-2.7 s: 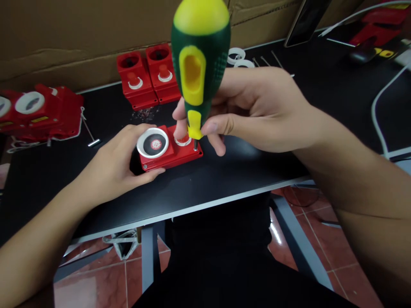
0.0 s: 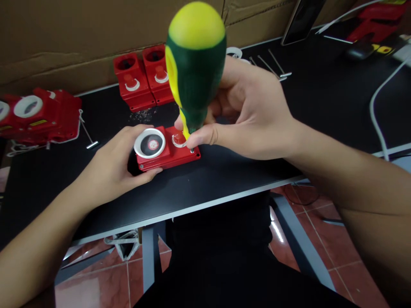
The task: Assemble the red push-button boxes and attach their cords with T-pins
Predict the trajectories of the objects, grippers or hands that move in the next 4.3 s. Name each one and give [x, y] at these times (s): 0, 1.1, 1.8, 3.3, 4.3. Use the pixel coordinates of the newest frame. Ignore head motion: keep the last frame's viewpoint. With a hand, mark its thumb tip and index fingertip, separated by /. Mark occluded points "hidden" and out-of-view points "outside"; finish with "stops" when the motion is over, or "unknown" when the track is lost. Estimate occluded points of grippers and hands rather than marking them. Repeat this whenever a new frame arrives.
green and yellow screwdriver: [195, 75] [225, 48] [206, 117] [202, 102] [199, 106]
small silver screw: hidden hidden hidden [181, 119] [184, 131]
left hand: [161, 166]/[157, 131] [164, 172]/[158, 128] [165, 171]/[159, 133] [164, 172]/[160, 134] [164, 175]/[162, 138]
right hand: [174, 150]/[180, 106] [169, 134]/[167, 116] [203, 123]/[199, 120] [179, 127]/[178, 123] [184, 137]/[184, 133]

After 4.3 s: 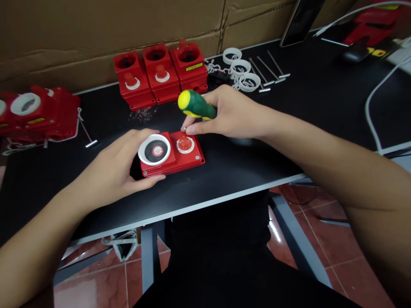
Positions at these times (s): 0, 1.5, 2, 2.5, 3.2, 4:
green and yellow screwdriver: [199, 105] [228, 48] [212, 52] [203, 54] [203, 57] [198, 59]
small silver screw: [184, 130] [191, 133] stops
right hand: [184, 136]/[184, 132] [182, 91]/[204, 59] [170, 116]/[188, 108] [172, 117]/[192, 110] [180, 123]/[177, 112] [173, 124]/[193, 97]

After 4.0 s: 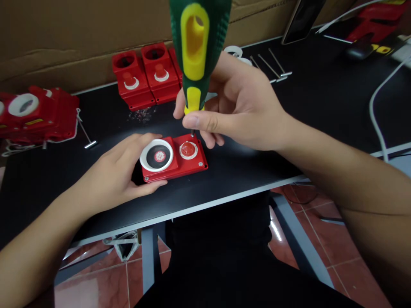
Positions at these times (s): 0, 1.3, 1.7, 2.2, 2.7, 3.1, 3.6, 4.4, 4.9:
green and yellow screwdriver: [197, 58] [189, 59] [206, 61] [198, 62] [202, 63] [202, 63] [200, 63] [198, 63] [212, 61]
right hand: [171, 126]/[192, 97] [188, 99]/[180, 79] [176, 124]/[200, 99] [186, 101]/[177, 76] [178, 132]/[203, 95] [185, 109]/[186, 92] [188, 111]/[188, 94] [192, 106]/[169, 81] [182, 124]/[184, 95]

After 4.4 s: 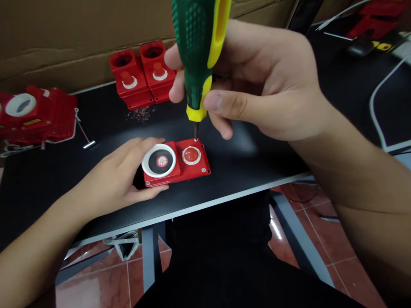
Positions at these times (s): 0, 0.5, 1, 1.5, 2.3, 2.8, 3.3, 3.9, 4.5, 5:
green and yellow screwdriver: [198, 58] [213, 57] [193, 54] [215, 53] [206, 53] [198, 52] [213, 56] [212, 56] [230, 60] [209, 60]
right hand: [192, 104]/[169, 77] [182, 122]/[184, 92] [192, 102]/[175, 85] [180, 119]/[183, 90] [186, 122]/[186, 68] [194, 112]/[175, 87] [185, 134]/[201, 87] [200, 115]/[191, 77] [195, 144]/[218, 98] [197, 135]/[200, 108]

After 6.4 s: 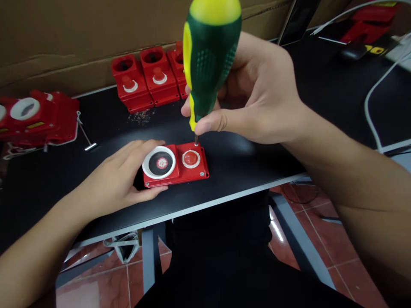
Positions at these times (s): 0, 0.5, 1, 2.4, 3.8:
green and yellow screwdriver: [207, 67] [197, 64] [206, 67] [218, 68] [211, 65]
right hand: [188, 143]/[204, 89] [191, 126]/[168, 85] [188, 139]/[202, 96] [183, 139]/[220, 93] [184, 108]/[192, 88]

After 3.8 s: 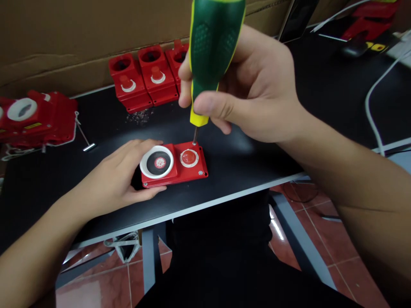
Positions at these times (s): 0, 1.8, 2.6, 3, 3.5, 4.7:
green and yellow screwdriver: hidden outside [241, 70] [256, 28] hidden [211, 93]
red push-button box: [174, 164] [169, 155] [165, 150] [160, 148] [151, 149] [151, 149]
white cord: hidden hidden hidden hidden [248, 73] [180, 159]
small silver screw: [194, 144] [174, 126] stops
left hand: [164, 183]/[164, 147] [158, 175]/[156, 133] [152, 170]/[151, 128] [145, 163]/[146, 126] [133, 151]/[139, 105] [158, 139]/[161, 149]
right hand: [182, 108]/[190, 87] [228, 41]/[260, 14] [230, 90]/[242, 79] [234, 51]/[241, 49] unknown

